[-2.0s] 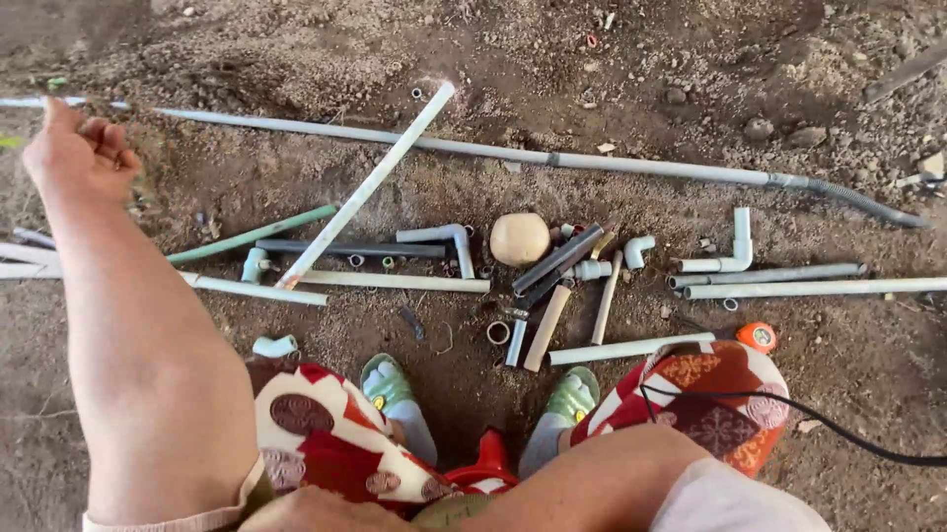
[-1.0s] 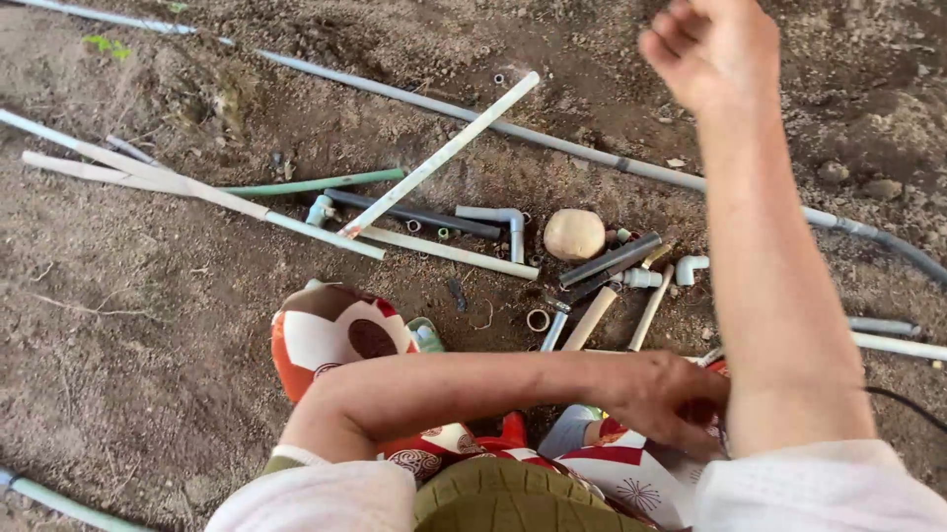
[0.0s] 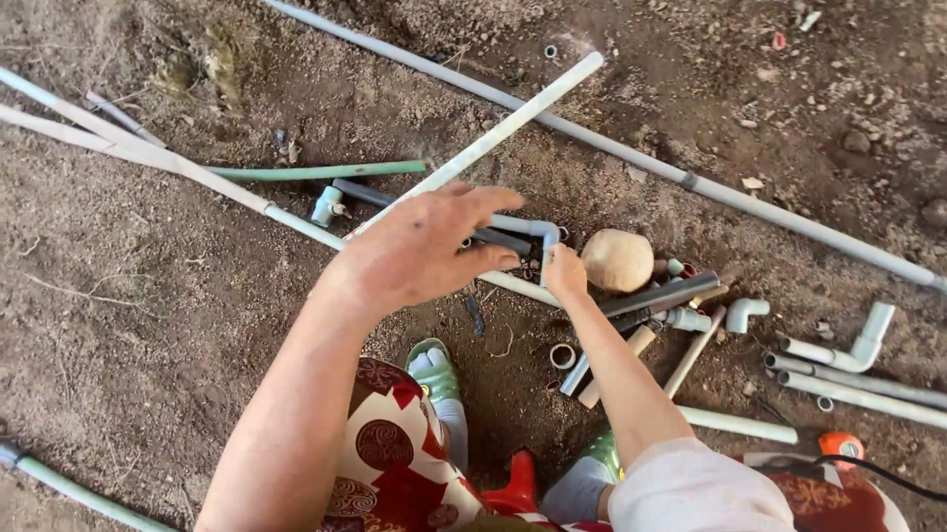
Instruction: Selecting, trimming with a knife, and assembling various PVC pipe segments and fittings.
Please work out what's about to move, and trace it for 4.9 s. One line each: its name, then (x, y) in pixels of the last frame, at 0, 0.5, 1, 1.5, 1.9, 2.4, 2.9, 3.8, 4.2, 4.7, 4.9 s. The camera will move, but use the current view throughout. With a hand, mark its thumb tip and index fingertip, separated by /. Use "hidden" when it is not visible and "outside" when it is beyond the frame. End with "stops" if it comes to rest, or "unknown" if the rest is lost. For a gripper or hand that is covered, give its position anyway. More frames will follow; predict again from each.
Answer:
knife with black wrapped handle: (673, 307) (673, 307) (673, 307) (673, 307) (673, 307) (673, 307) (673, 307) (666, 293) (782, 335) (763, 348) (763, 348)
short dark gray pipe: (661, 296) (661, 296) (661, 296) (661, 296) (661, 296) (661, 296) (661, 296) (678, 286) (671, 300) stops
medium off-white pipe: (506, 281) (464, 269) (446, 261) (509, 278) stops
left hand: (507, 258)/(516, 197) (604, 399)/(589, 368) (587, 417)/(585, 399) (572, 385)/(569, 392) (566, 317)/(577, 268) (566, 293)/(570, 250) (579, 301)/(576, 254) (585, 303)/(572, 264) (576, 300)/(569, 262) (575, 293)/(568, 256) (585, 289)/(574, 251)
right hand: (549, 259)/(549, 254) (513, 271)/(516, 261) (543, 283)/(543, 273) (557, 282)/(577, 264) (653, 336)/(662, 341) (596, 316)/(599, 309) (581, 296)/(595, 281) (610, 318)/(628, 313) (696, 352)/(726, 340) (674, 335)/(673, 317) (678, 331)/(679, 302)

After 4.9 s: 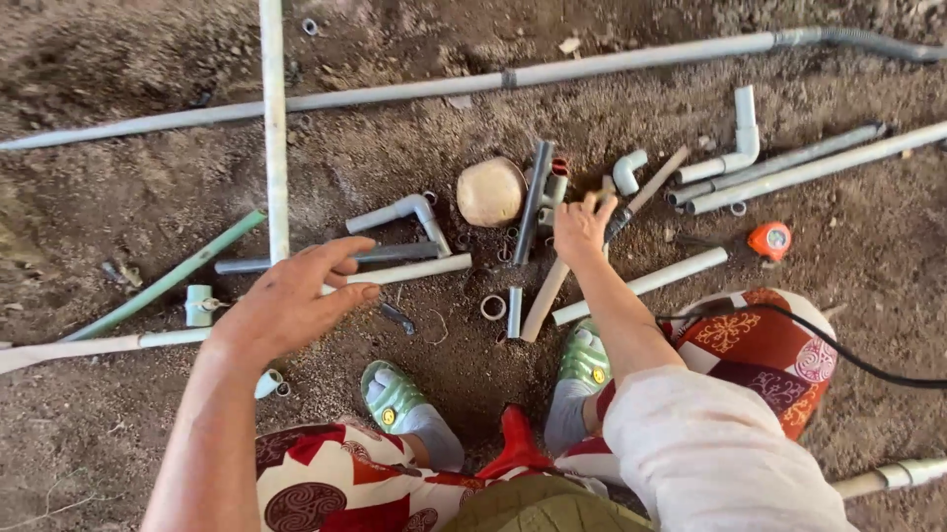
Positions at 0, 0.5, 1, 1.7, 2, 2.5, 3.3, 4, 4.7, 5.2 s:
gray ball valve with yellow handle: (562, 216) (534, 115) (494, 177) (502, 224) (498, 230) (512, 202) (597, 169) (597, 165) (613, 164) (568, 203)
long pipe with flat beige hose and blue elbow: (59, 350) (59, 350) (59, 350) (59, 350) (59, 350) (59, 350) (59, 350) outside (87, 340) (111, 343)
left hand: (375, 288)/(364, 248) (381, 266)/(369, 227) (439, 224)/(391, 167) (444, 251)/(431, 217) (441, 261)/(436, 227) (406, 224)/(398, 189) (241, 367)/(226, 355) (218, 298)/(215, 286) (437, 240)/(424, 216) (453, 238)/(448, 218)
right hand: (574, 237)/(563, 209) (540, 114)/(538, 89) (525, 173)/(490, 126) (476, 145)/(481, 168) (466, 173)/(470, 175) (497, 153)/(499, 155) (604, 118)/(608, 108) (608, 116)/(609, 109) (667, 86)/(651, 105) (598, 122)/(603, 146)

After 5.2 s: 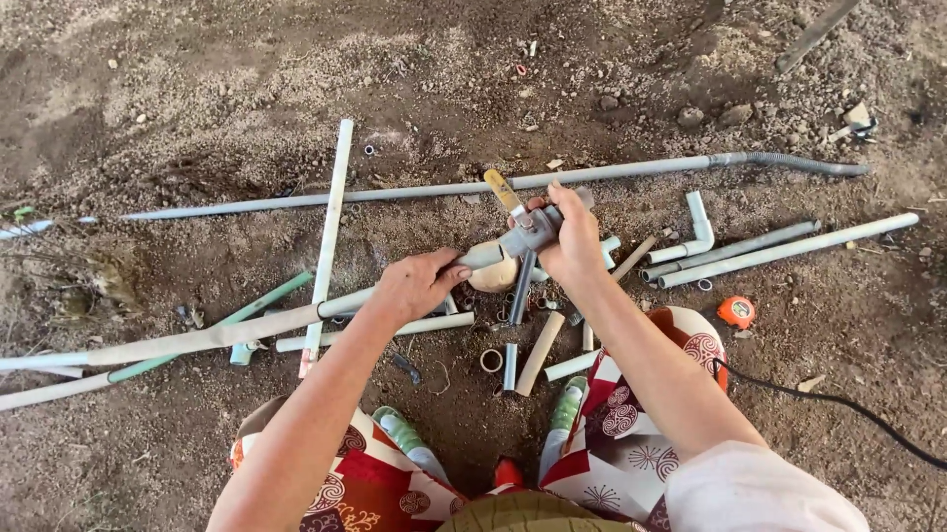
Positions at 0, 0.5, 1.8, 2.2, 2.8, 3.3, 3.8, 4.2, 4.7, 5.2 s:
gray ball valve with yellow handle: (539, 228) (533, 228) (567, 235) (517, 260) (504, 265) (512, 247) (494, 254) (479, 295) (456, 296) (468, 295)
long pipe with flat beige hose and blue elbow: (204, 338) (197, 340) (191, 332) (180, 332) (198, 338) (216, 331) (197, 322) (199, 332) (222, 324) (221, 323)
left hand: (463, 266)/(461, 258) (464, 267)/(460, 259) (449, 278)/(441, 267) (446, 281)/(434, 235) (452, 296)/(447, 276) (453, 291)/(451, 275) (434, 279)/(432, 250) (449, 300)/(444, 274) (454, 282)/(448, 261) (437, 280)/(437, 264)
right hand: (553, 175)/(561, 193) (547, 187)/(551, 195) (590, 183)/(582, 204) (523, 208)/(523, 222) (500, 217)/(504, 230) (512, 194)/(522, 212) (469, 266)/(484, 256) (461, 308)/(460, 280) (464, 285)/(465, 265) (469, 261)/(461, 280)

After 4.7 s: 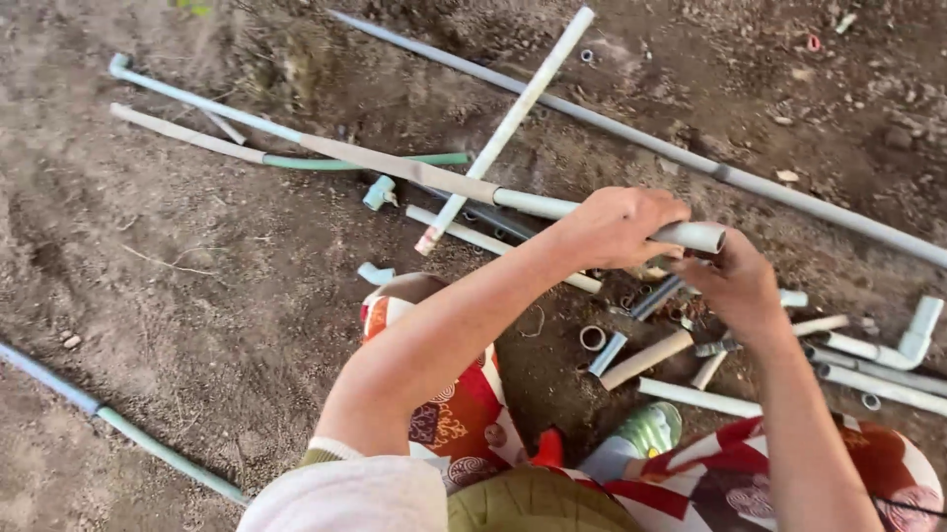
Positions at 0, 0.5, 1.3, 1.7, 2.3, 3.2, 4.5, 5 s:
gray ball valve with yellow handle: (661, 263) (657, 264) (936, 254) (914, 250) (797, 259) (747, 247) (847, 183) (788, 219)
long pipe with flat beige hose and blue elbow: (397, 167) (395, 164) (396, 181) (384, 172) (354, 122) stops
green hose with beige extension: (348, 164) (348, 164) (348, 164) (348, 164) (348, 164) (344, 137) (936, 191) (914, 160)
white pipe with red-marked end: (506, 130) (506, 130) (506, 130) (506, 130) (509, 106) (503, 117) stops
left hand: (675, 249)/(679, 223) (664, 240)/(672, 222) (632, 266)/(637, 249) (622, 259)/(625, 252) (472, 186)/(472, 183) (385, 186)/(385, 182) (683, 228)/(701, 194) (676, 203)/(701, 181)
right hand: (683, 257)/(689, 236) (684, 232)/(654, 245) outside/(939, 222) outside/(915, 226) (831, 237)/(809, 240) (779, 223)/(762, 229) (843, 187)/(809, 163) (809, 184)/(795, 183)

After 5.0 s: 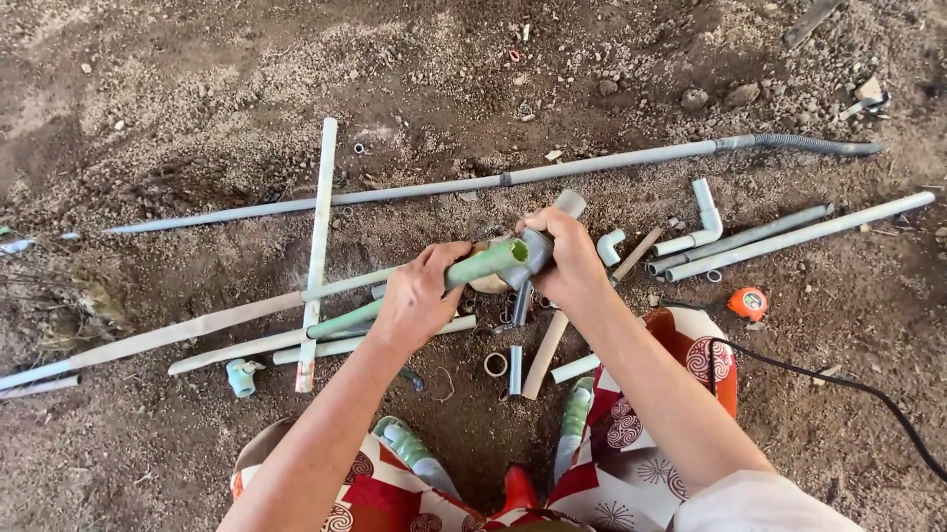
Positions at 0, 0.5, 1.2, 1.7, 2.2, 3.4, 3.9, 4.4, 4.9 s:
gray ball valve with yellow handle: (539, 244) (523, 271) (605, 223) (576, 234) (563, 239) (492, 274) (521, 257) (578, 236) (558, 245)
green hose with beige extension: (414, 290) (417, 279) (465, 307) (463, 314) (459, 313) (405, 308) (409, 311) (340, 349) (344, 346)
left hand: (460, 273)/(464, 248) (455, 264)/(460, 249) (484, 317)/(467, 295) (486, 328)/(476, 308) (473, 328)/(470, 317) (458, 290)/(451, 271) (463, 302)/(461, 270) (447, 315)/(444, 286) (446, 310)/(447, 283)
right hand: (531, 213)/(527, 215) (517, 241)/(517, 231) (614, 183)/(619, 185) (580, 201)/(588, 202) (560, 206)/(567, 206) (479, 275)/(498, 227) (520, 228)/(524, 229) (599, 191)/(603, 199) (569, 209)/(575, 213)

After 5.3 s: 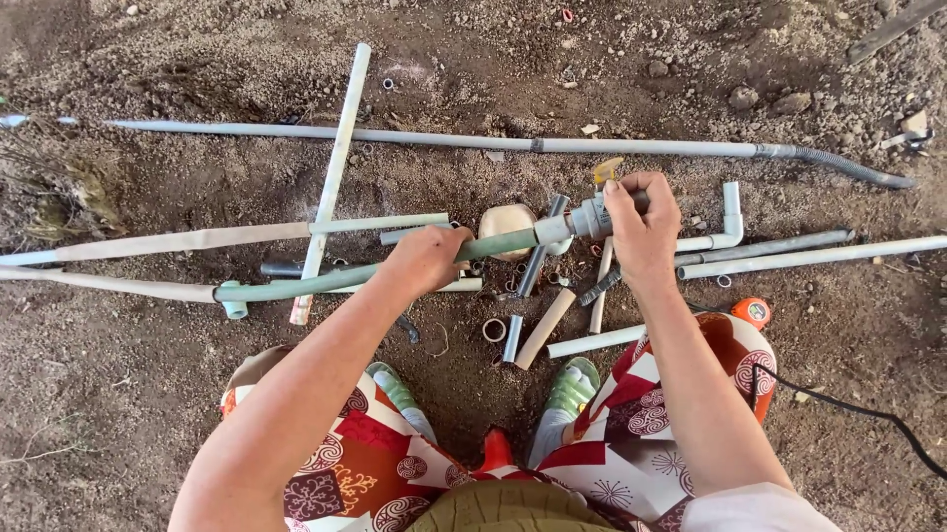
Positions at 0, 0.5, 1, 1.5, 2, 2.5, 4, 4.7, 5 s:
gray ball valve with yellow handle: (592, 217) (578, 232) (565, 237) (563, 238) (566, 225) (505, 225) (318, 201) (338, 199) (397, 171)
green hose with beige extension: (370, 273) (389, 258) (381, 248) (361, 245) (316, 280) stops
long white PVC pipe: (817, 256) (817, 256) (817, 256) (817, 256) (817, 256) (817, 256) (809, 228) (844, 217) (897, 116)
left hand: (463, 266)/(467, 242) (462, 244)/(463, 248) (453, 236)/(455, 244) (420, 232)/(422, 229) (446, 245)/(437, 201) (449, 265)/(438, 200) (322, 203)/(334, 213) (338, 191)/(358, 206) (398, 170)/(421, 172)
right hand: (608, 184)/(615, 188) (593, 204)/(606, 204) (581, 213)/(594, 213) (581, 214)/(593, 211) (580, 192)/(598, 199) (514, 198)/(524, 201) (655, 262)/(659, 258) (723, 237)/(723, 238) (774, 155)/(776, 154)

